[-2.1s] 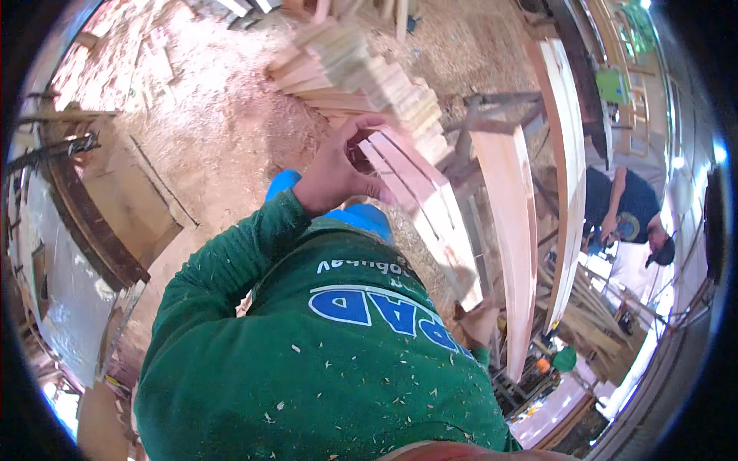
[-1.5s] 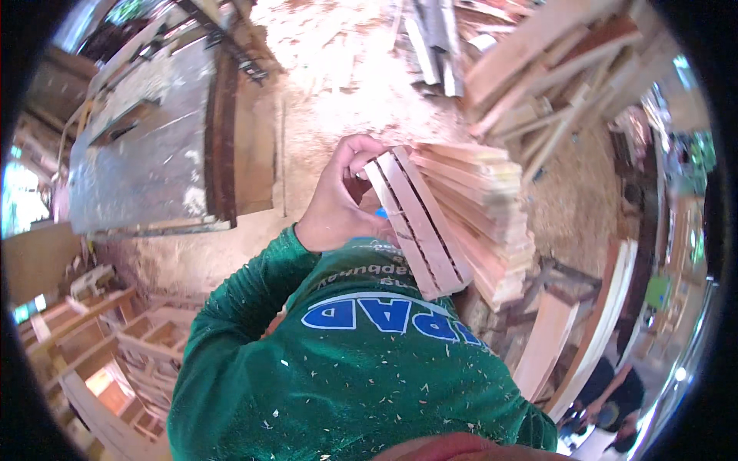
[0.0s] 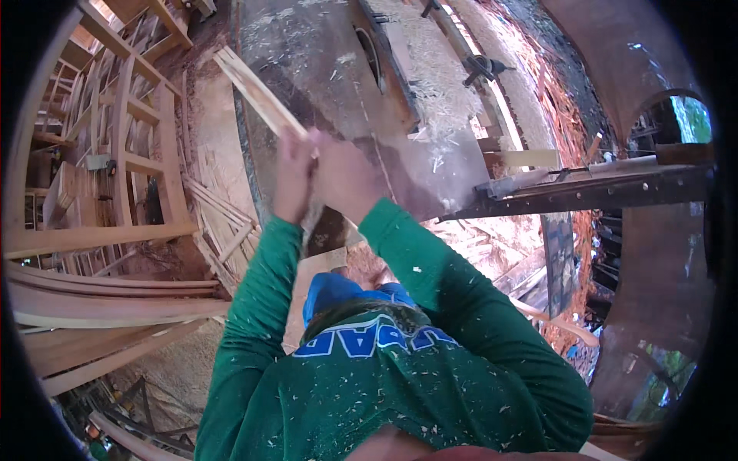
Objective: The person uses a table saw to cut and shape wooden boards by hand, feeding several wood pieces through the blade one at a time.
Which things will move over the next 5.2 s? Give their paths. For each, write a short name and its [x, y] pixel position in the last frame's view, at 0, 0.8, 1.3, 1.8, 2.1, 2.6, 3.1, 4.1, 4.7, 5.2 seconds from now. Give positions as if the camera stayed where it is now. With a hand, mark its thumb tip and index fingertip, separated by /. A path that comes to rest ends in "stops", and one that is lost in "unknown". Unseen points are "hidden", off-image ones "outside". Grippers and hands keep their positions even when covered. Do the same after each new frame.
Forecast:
wooden board with slotted end: [280, 119] [296, 112] [302, 87] stops
black metal T-handle screw: [473, 75] [489, 74] [473, 70] [470, 68] [468, 76] [476, 72] [478, 72] [478, 72] [477, 74] [472, 73]
left hand: [313, 134]/[295, 122] [307, 99]/[284, 66] [409, 141]/[383, 124] [409, 144]/[387, 125] [409, 145]/[387, 127] [410, 145]/[386, 126] [408, 151]/[387, 126] [404, 153]/[392, 124] [403, 152]/[389, 125] [408, 148]/[388, 125]
right hand: [320, 171]/[330, 157] [477, 70]/[483, 64] [462, 71]/[468, 71] [466, 73]/[471, 71] [466, 76]/[464, 77] [485, 69]/[466, 66] [499, 71]/[480, 52] [503, 74]/[479, 54] [479, 76]/[480, 71] [484, 85]/[474, 65]

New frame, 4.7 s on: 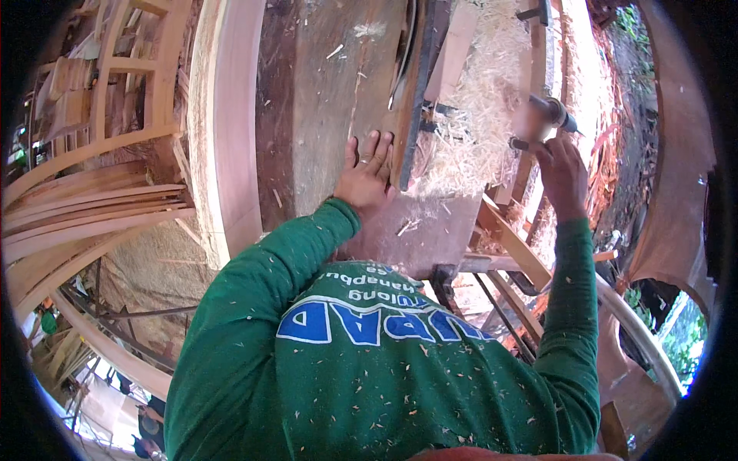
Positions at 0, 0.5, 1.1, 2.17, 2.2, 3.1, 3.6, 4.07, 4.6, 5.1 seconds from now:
wooden board with slotted end: [225, 129] [225, 129] [225, 129] [240, 186] [243, 219] [394, 400] [381, 398] [420, 244] [437, 177] [430, 205]
left hand: [390, 183]/[391, 144] [398, 183]/[389, 144] [404, 180]/[392, 140] [288, 242]/[316, 224] [303, 270]/[332, 254] unknown
right hand: [540, 149]/[546, 141] [537, 170]/[544, 139] [523, 134]/[532, 135] [370, 313]/[379, 305] [367, 315]/[375, 307] outside outside unknown

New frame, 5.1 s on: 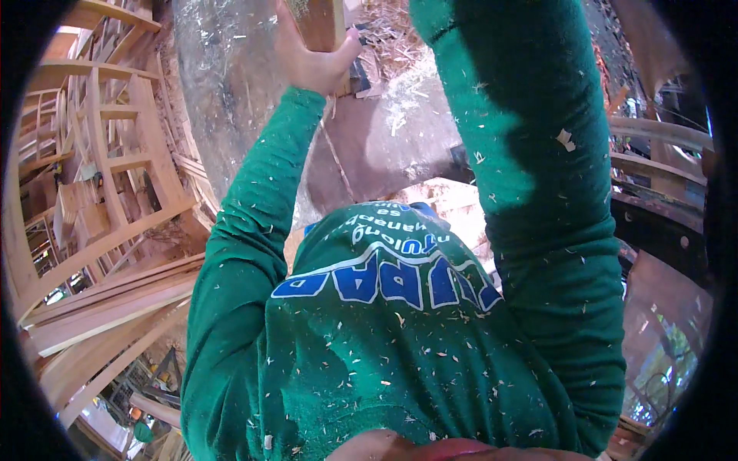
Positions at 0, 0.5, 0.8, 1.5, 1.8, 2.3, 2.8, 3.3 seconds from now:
wooden board with slotted end: [319, 21] [315, 10] [317, 11] [314, 13] [315, 7] [309, 4] [306, 1] hidden
left hand: [352, 36]/[306, 5] [350, 24]/outside [349, 15]/outside [346, 9]/outside [342, 1]/outside outside outside outside

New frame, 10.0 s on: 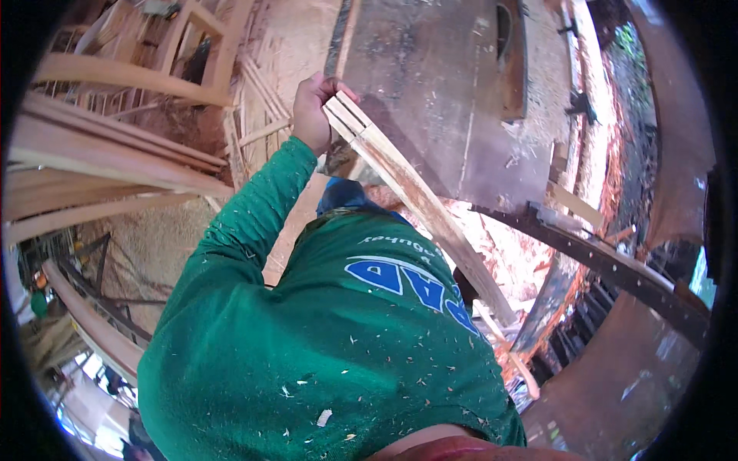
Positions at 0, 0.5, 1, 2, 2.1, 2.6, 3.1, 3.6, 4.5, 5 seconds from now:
wooden board with slotted end: [421, 202] [400, 182] [406, 176] [392, 279] [379, 290] [310, 333] [210, 353] [190, 372] [169, 394] [172, 395]
left hand: [315, 72]/[350, 96] [304, 83]/[345, 104] [329, 103]/[357, 105] [324, 327]/[317, 293] [321, 339]/[308, 308] [262, 385]/[241, 351] [211, 397]/[193, 380] [212, 405]/[200, 403] [202, 403]/[203, 408] [201, 399]/[204, 406]
right hand: [477, 260]/[481, 262] [455, 275]/[483, 236] [444, 257]/[456, 222] [424, 270]/[416, 253] [418, 278]/[413, 259] [358, 299]/[347, 277] [249, 322]/[231, 311] [174, 326]/[170, 329] [129, 381]/[137, 385] [133, 384]/[142, 389]

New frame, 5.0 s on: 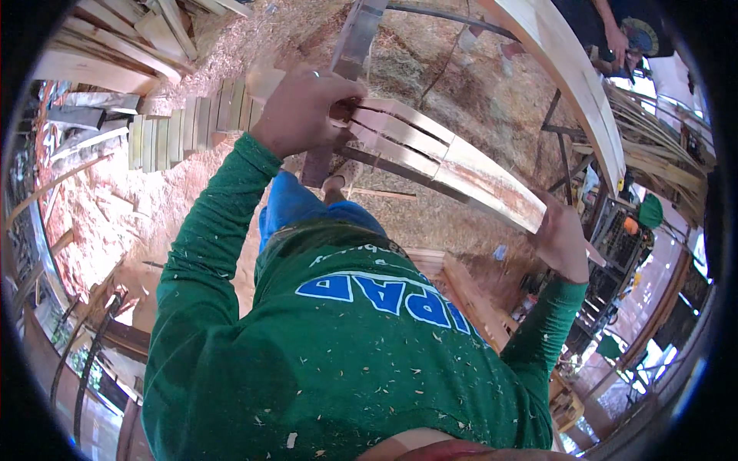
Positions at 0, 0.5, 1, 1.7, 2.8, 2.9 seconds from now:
wooden board with slotted end: [444, 161] [444, 155] [443, 166] [443, 164] [452, 190] [453, 189]
left hand: [348, 129]/[358, 95] [354, 132]/[361, 98] [343, 130]/[359, 106] [348, 125]/[363, 103] [294, 116]/[290, 83] [295, 115]/[291, 82]

